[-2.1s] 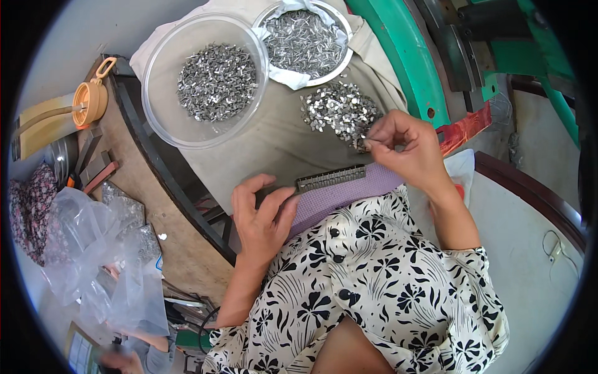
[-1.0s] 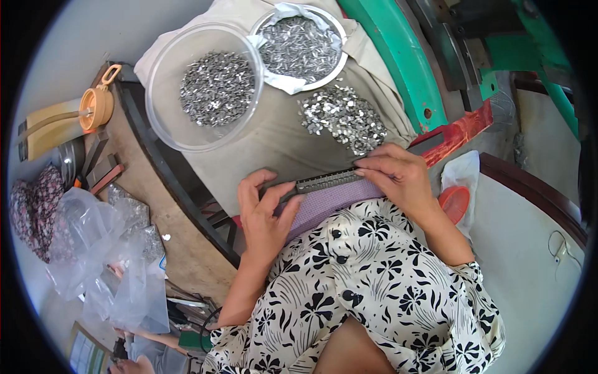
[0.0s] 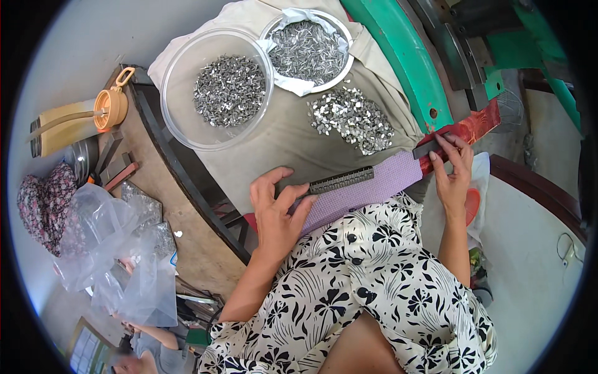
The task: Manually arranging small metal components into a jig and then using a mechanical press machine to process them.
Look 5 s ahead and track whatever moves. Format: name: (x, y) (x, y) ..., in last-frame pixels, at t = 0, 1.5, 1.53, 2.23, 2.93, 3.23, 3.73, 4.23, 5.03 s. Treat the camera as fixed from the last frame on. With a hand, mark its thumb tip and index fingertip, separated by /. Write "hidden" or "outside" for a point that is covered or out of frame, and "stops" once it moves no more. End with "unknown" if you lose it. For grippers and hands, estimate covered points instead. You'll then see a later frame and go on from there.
slotted dark metal jig bar: (341, 180) (340, 180) (341, 179) (340, 179) (337, 181) (333, 187) (338, 181) (344, 187) (470, 113)
flat dark metal cover strip: (431, 147) (411, 154) (410, 154) (388, 154) (374, 163) (338, 184) (341, 185) (351, 192) (478, 114)
left hand: (310, 202)/(303, 189) (309, 200)/(304, 190) (309, 200)/(304, 190) (310, 199)/(305, 190) (305, 199)/(299, 189) (299, 193)/(294, 193) (309, 195)/(300, 195) (310, 203)/(314, 186) (456, 88)/(461, 83)
right hand: (432, 156)/(438, 138) (417, 165)/(425, 151) (415, 166)/(423, 151) (398, 167)/(405, 150) (389, 175)/(394, 155) (361, 190)/(359, 173) (358, 191)/(357, 170) (371, 191)/(374, 174) (471, 139)/(480, 135)

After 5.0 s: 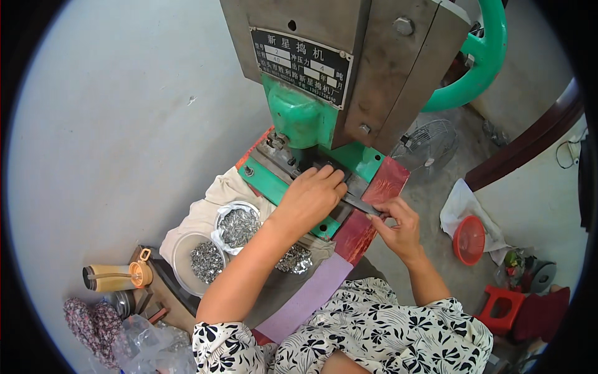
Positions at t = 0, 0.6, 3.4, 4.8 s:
slotted dark metal jig bar: (354, 203) (333, 183) (313, 174) (330, 186)
flat dark metal cover strip: (356, 201) (334, 180) (314, 171) (332, 183)
left hand: (331, 198)/(335, 191) (323, 216)/(330, 188) (325, 183)/(288, 152) (331, 217)/(300, 179)
right hand: (370, 216)/(375, 208) (347, 166)/(342, 157) (505, 40)/(511, 38) (342, 165)/(340, 162)

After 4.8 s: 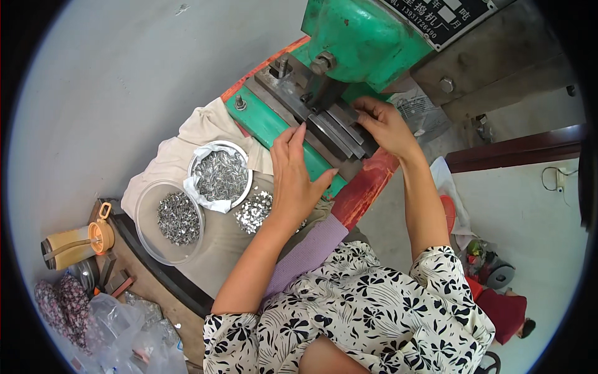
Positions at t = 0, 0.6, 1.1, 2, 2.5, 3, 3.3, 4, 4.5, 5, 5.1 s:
slotted dark metal jig bar: (335, 137) (384, 164) (194, 206) (294, 256) (290, 260) stops
flat dark metal cover strip: (338, 134) (386, 162) (191, 203) (356, 194) (344, 198) stops
left hand: (329, 173)/(302, 123) (341, 195)/(328, 167) (190, 228)/(182, 204) (290, 268)/(283, 256) (251, 245)/(249, 226) (247, 250)/(245, 241) (253, 244)/(250, 238) (244, 254)/(240, 249) stops
right hand: (351, 115)/(346, 112) (395, 184)/(397, 175) (214, 206)/(206, 186) (362, 186)/(366, 181) (282, 232)/(265, 220) (289, 230)/(282, 227) (274, 237)/(267, 233) (286, 261)/(284, 256) (273, 242)/(269, 237) (272, 249)/(267, 244) (283, 258)/(278, 254)

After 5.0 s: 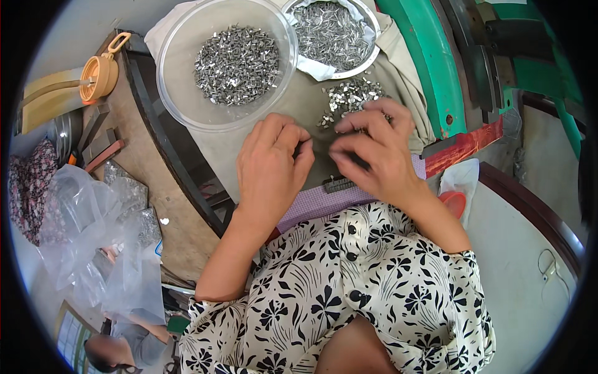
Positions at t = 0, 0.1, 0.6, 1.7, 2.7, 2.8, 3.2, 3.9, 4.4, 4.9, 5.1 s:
left hand: (302, 145)/(298, 138) (301, 148)/(298, 141) (298, 145)/(297, 139) (318, 193)/(318, 186) (314, 177)/(316, 170) (305, 165)/(306, 159) (310, 161)/(307, 155) (322, 190)/(321, 185) (329, 192)/(329, 186) stops
right hand: (339, 158)/(341, 150) (346, 175)/(347, 168) (349, 183)/(344, 178) (346, 162)/(345, 156) (351, 141)/(350, 133) (346, 137)/(344, 130) (337, 136)/(339, 129) (360, 151)/(362, 143) (345, 136)/(346, 129) (349, 139)/(349, 132) (348, 140)/(347, 133)

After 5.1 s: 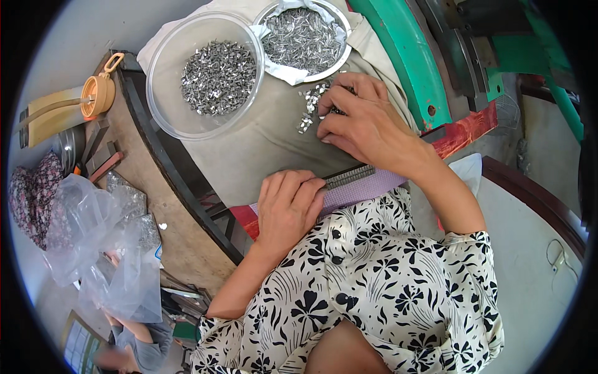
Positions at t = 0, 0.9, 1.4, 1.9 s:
right hand: (331, 140)/(329, 133) (343, 153)/(344, 144) (334, 147)/(335, 141) (343, 157)/(344, 151)

